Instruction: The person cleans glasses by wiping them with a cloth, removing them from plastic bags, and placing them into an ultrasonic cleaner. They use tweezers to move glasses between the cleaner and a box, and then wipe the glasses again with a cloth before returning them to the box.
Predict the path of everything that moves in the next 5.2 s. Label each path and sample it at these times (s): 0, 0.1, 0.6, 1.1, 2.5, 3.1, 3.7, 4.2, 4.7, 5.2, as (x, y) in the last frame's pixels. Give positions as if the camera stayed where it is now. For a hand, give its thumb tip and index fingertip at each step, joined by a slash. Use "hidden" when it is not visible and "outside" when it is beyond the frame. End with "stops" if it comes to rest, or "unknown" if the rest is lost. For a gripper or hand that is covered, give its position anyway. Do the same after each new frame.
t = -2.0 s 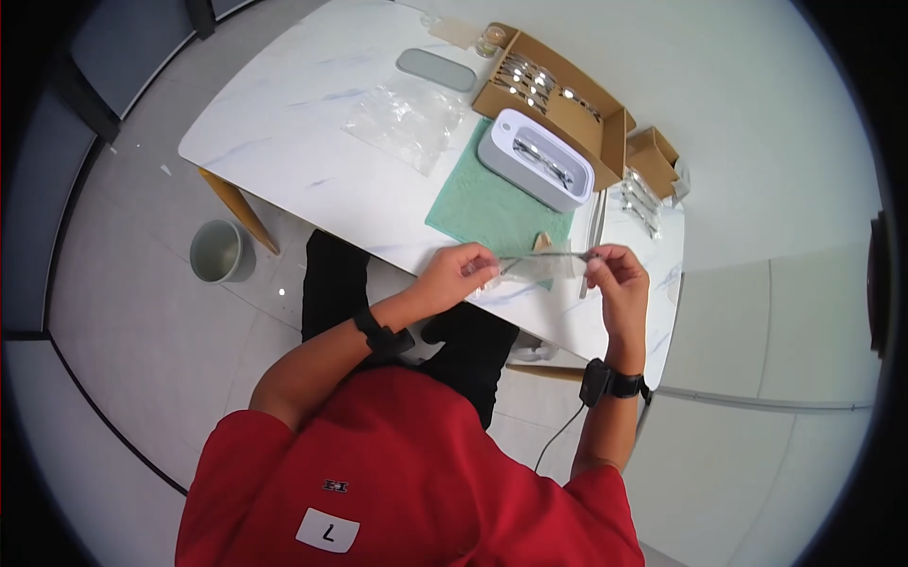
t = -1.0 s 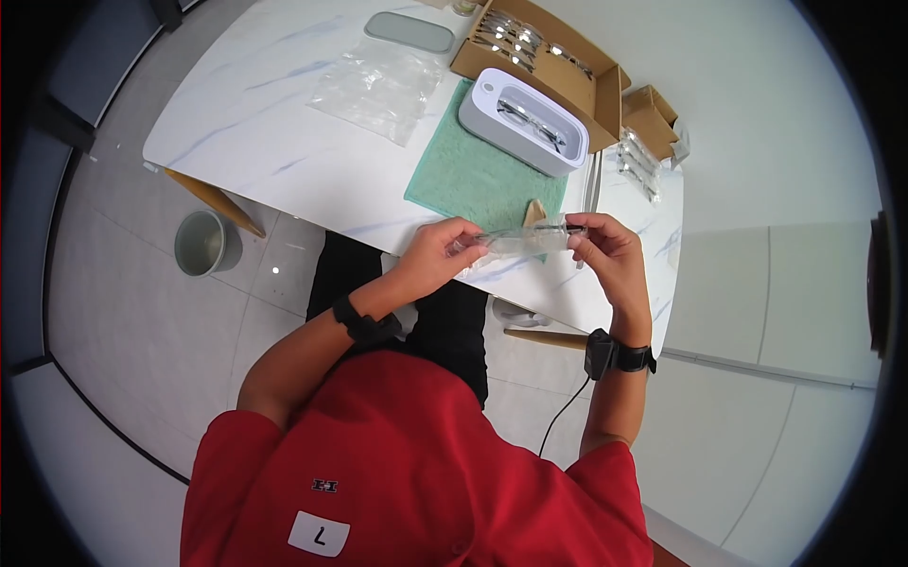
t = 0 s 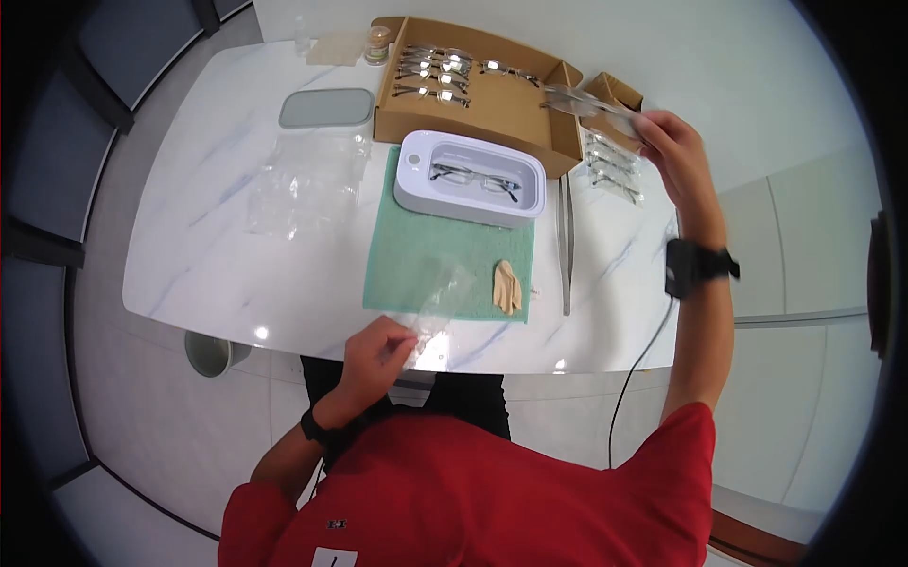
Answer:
thin metal-framed glasses: (590, 103) (552, 84) (508, 89) (504, 74) (511, 80) stops
clear plastic sleeve: (440, 305) (443, 304) (441, 304) (439, 307) (286, 226) (291, 231) (283, 210) (302, 203) stops
thin metal-framed glasses: (616, 184) (616, 184) (616, 184) (616, 184) (616, 184) (616, 184) (616, 184) (610, 182) (604, 179) (640, 179)
clear plastic sleeve: (616, 184) (616, 184) (616, 184) (616, 184) (616, 184) (616, 184) (616, 184) (610, 182) (604, 179) (643, 180)
left hand: (412, 340)/(408, 337) (413, 339)/(410, 335) (414, 339)/(410, 335) (413, 340)/(411, 334) (241, 241)/(238, 221) (219, 253)/(228, 225) (229, 219)/(226, 204) (226, 250)/(206, 219) (262, 321)/(260, 303) (358, 328)/(369, 315)
right hand: (638, 121)/(634, 121) (592, 90)/(592, 93) (541, 93)/(540, 90) (539, 78)/(538, 79) (328, 231)/(323, 219) (342, 225)/(329, 210) (344, 223)/(336, 203) (627, 199)/(631, 190) (640, 195)/(643, 197) (679, 186)/(679, 184)

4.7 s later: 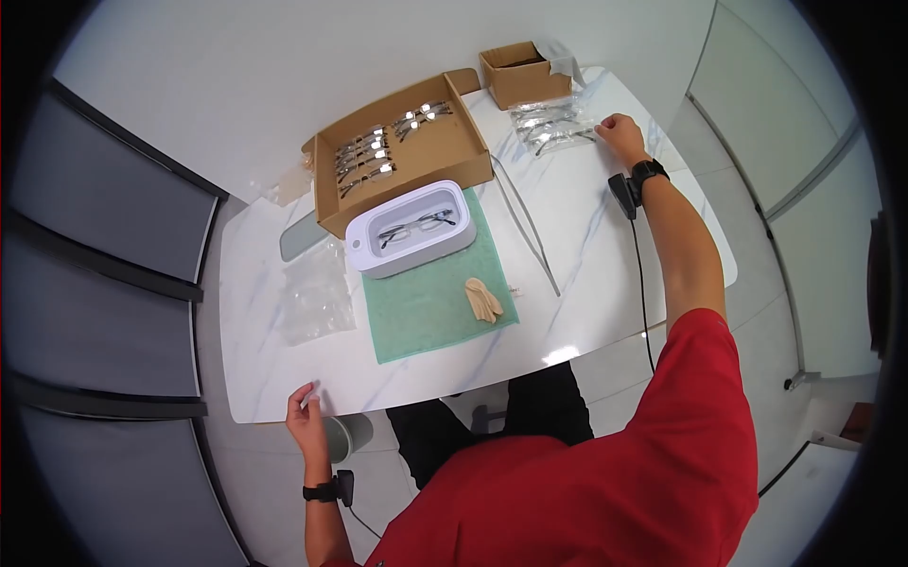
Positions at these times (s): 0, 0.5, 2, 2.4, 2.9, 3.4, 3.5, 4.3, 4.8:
thin metal-framed glasses: (563, 137) (558, 121) (442, 349) (450, 346) (457, 325) (450, 315) (456, 301) (444, 178) (415, 125)
clear plastic sleeve: (563, 137) (560, 120) (448, 347) (454, 343) (462, 327) (452, 323) (443, 327) (345, 345) (344, 355)
left hand: (313, 397)/(309, 386) (350, 380)/(351, 368) (426, 377)/(429, 360) (433, 383)/(435, 355) (417, 378)/(423, 368) (397, 379)/(404, 372) (391, 379)/(397, 372) (319, 380)/(323, 380) (326, 381)/(327, 382)
right hand: (596, 128)/(604, 127) (583, 99)/(586, 95) (461, 343)/(461, 323) (469, 337)/(465, 320) (479, 300)/(475, 287) (480, 283)/(477, 275) (485, 267)/(481, 262) (470, 138)/(468, 142) (419, 97)/(424, 92)

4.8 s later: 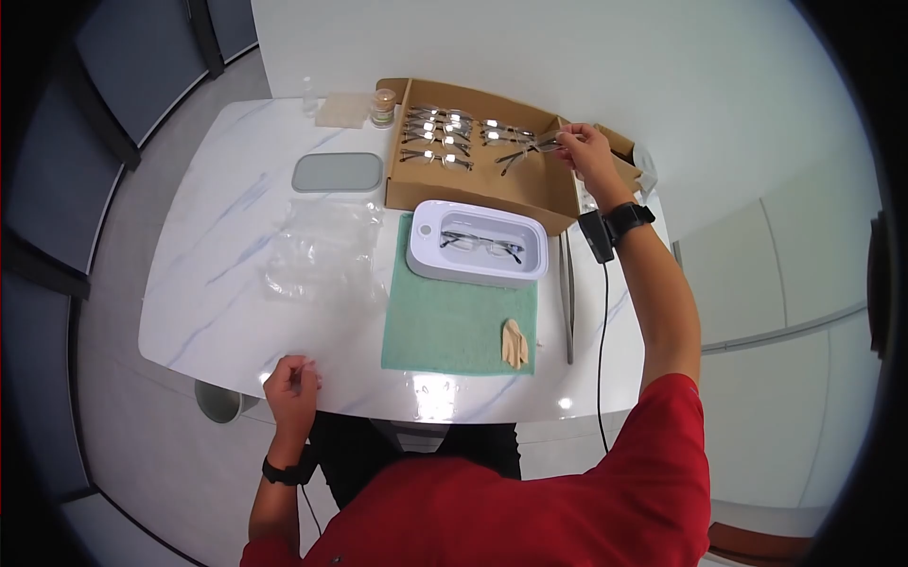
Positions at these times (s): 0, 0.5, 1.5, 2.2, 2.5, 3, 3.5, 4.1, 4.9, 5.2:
thin metal-framed glasses: (531, 150) (506, 152) (515, 158) stops
clear plastic sleeve: (333, 337) (339, 343) (325, 328) (319, 243) (326, 229) stops
thin metal-framed glasses: (611, 218) (611, 218) (611, 218) (611, 218) (611, 218) (605, 214) (657, 246) (604, 363) (543, 423) (542, 417)
clear plastic sleeve: (611, 218) (611, 218) (611, 218) (611, 218) (611, 218) (605, 214) (657, 246) (607, 365) (548, 426) (547, 421)
left hand: (308, 364)/(309, 367) (308, 370)/(308, 369) (306, 374)/(304, 369) (273, 241)/(268, 249) (267, 245)/(254, 219) (282, 380)/(272, 362) (368, 390)/(367, 374) (532, 408)/(533, 353) (521, 441)/(524, 413) (526, 434)/(530, 410)
right hand: (560, 135)/(560, 131) (537, 145)/(535, 142) (538, 145)/(537, 140) (641, 288)/(642, 284) (673, 281)/(674, 275) (628, 227)/(634, 227) (673, 242)/(673, 241) (693, 358)/(686, 350) (621, 411)/(605, 404) (612, 416)/(600, 401)

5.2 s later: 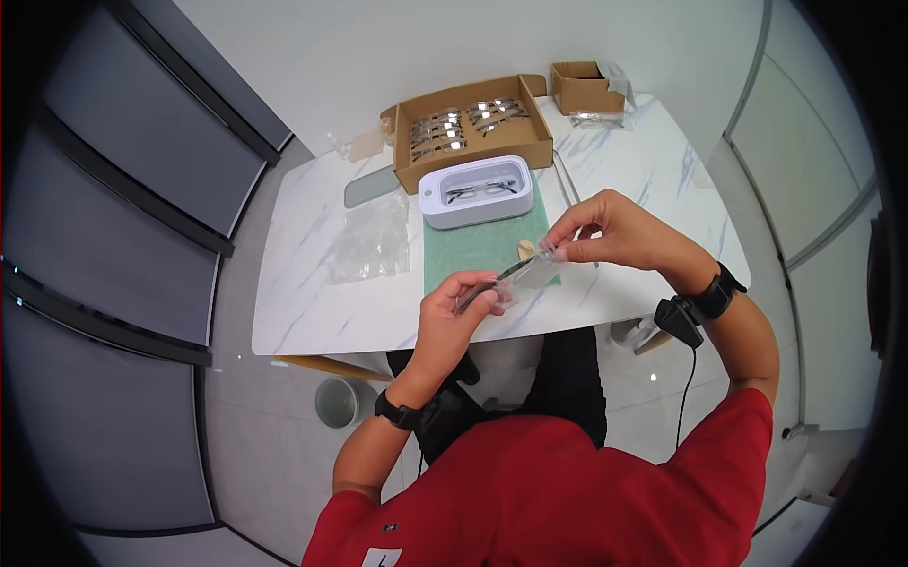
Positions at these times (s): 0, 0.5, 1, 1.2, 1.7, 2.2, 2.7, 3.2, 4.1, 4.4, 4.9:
thin metal-framed glasses: (506, 278) (517, 271) (514, 266) (515, 258) (546, 193) (534, 181) (507, 111) (491, 106) (491, 120) stops
clear plastic sleeve: (514, 282) (520, 275) (514, 270) (515, 264) (468, 262) (443, 274) (442, 285) (444, 287) (447, 289) (444, 288) (431, 285)
left hand: (492, 294)/(494, 274) (489, 297)/(494, 274) (481, 297)/(486, 273) (473, 294)/(479, 274) (418, 290)/(424, 278) (397, 296)/(402, 288) (401, 301)/(405, 295) (402, 306)/(408, 299) (403, 308)/(409, 300) (402, 307)/(408, 299) (382, 303)/(386, 294)
right hand: (561, 254)/(549, 246) (559, 248)/(549, 240) (555, 240)/(550, 236) (560, 226)/(557, 220) (592, 175)/(588, 171) (572, 157)/(572, 156) (528, 96)/(532, 97) (505, 86)/(508, 87) (506, 122)/(501, 116) (502, 121)/(504, 116) (499, 107)/(501, 101)

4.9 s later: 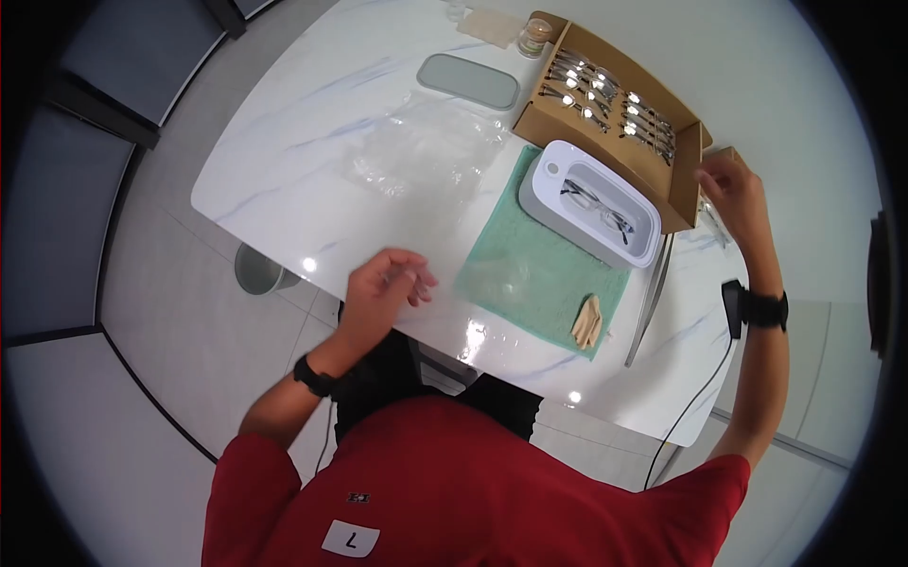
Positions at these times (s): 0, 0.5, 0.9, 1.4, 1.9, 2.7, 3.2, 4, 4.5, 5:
clear plastic sleeve: (480, 281) (428, 157) (440, 139) (440, 139) (440, 139) (440, 139) (440, 139) hidden hidden hidden
thin dark-armed glasses: (714, 221) (714, 221) (714, 221) (714, 221) (709, 218) (743, 381) (610, 442) (589, 454) (580, 448) (576, 434)
clear plastic sleeve: (714, 221) (714, 221) (714, 221) (714, 221) (709, 218) (741, 383) (615, 439) (595, 454) (588, 447) (584, 435)
left hand: (408, 271)/(421, 261) (383, 149)/(381, 152) (375, 123)/(374, 111) (353, 206)/(345, 156) (392, 277)/(407, 252) (577, 375)/(613, 332) (613, 419)/(631, 394) (592, 422)/(607, 398) (574, 443)/(588, 417) (567, 428)/(584, 412)
right hand: (703, 173)/(707, 168) (714, 326)/(715, 323) (690, 366)/(691, 362) (725, 260)/(730, 264) (726, 241)/(726, 243) (765, 369)/(765, 363) (677, 411)/(684, 403) (653, 449)/(667, 443) (649, 442)/(648, 428) (630, 438)/(628, 424)

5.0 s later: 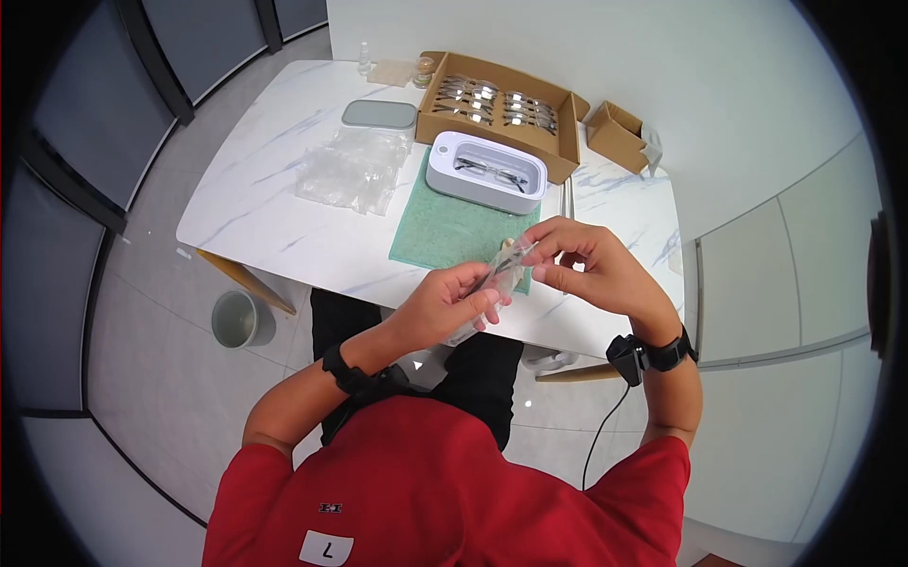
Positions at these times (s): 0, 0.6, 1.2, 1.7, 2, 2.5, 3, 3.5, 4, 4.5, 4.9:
right hand: (539, 271)/(533, 263) (536, 277)/(526, 265) (531, 275)/(516, 259) (531, 276)/(520, 267) (533, 278)/(520, 269) (527, 276)/(515, 268) (524, 281)/(513, 270) (522, 282)/(511, 271) (521, 281)/(510, 273) stops

